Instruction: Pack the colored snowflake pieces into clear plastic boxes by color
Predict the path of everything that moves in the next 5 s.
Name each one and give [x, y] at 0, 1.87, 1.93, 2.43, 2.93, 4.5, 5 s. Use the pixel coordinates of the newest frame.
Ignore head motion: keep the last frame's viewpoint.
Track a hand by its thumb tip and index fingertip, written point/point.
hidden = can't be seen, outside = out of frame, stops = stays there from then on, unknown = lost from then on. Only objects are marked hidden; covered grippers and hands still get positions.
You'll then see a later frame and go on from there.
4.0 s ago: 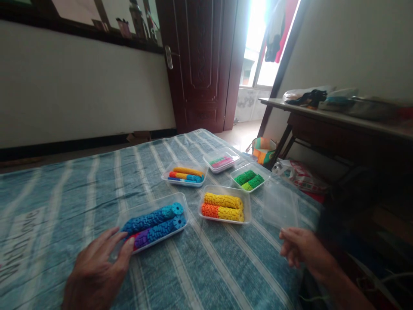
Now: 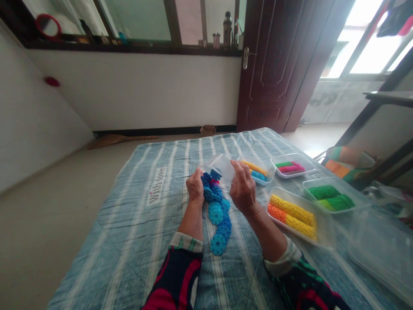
clear plastic box for orange and blue pieces: [256, 171] [242, 168] [241, 169] [225, 169] [214, 169] [395, 218] [387, 224]
left hand: [197, 169]/[205, 173] [229, 165]/[227, 167] [227, 165]/[225, 167] [213, 162]/[214, 167] [204, 167]/[206, 174] [216, 171]/[214, 172] [215, 173]/[213, 172]
right hand: [237, 177]/[228, 161] [257, 163]/[261, 167] [253, 163]/[256, 166] [241, 166]/[239, 159] [230, 175]/[226, 165] outside [381, 155]/[375, 154]

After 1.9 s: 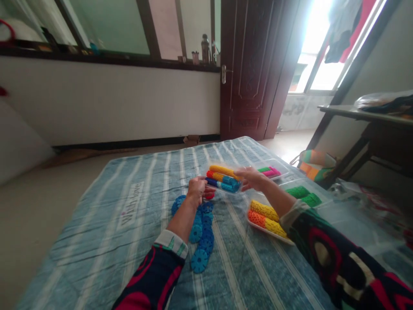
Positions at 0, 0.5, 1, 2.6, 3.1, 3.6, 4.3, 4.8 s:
clear plastic box for orange and blue pieces: [223, 180] [207, 181] [196, 183] [353, 212] [349, 218] stops
clear plastic box for yellow and orange pieces: [271, 220] [271, 220] [271, 220] [271, 220] [271, 220] [271, 220] [251, 209] [213, 185]
left hand: [209, 177]/[208, 179] [195, 175]/[196, 180] [186, 181]/[189, 188] [198, 184]/[197, 185] [197, 186]/[196, 185] [232, 190]/[230, 189] [228, 197]/[227, 206] [190, 186]/[190, 184]
right hand: [234, 173]/[237, 176] [223, 177]/[220, 169] [211, 187]/[207, 177] [386, 174]/[383, 179] [334, 159]/[329, 158] [284, 207]/[277, 199] [265, 203]/[261, 195] unknown

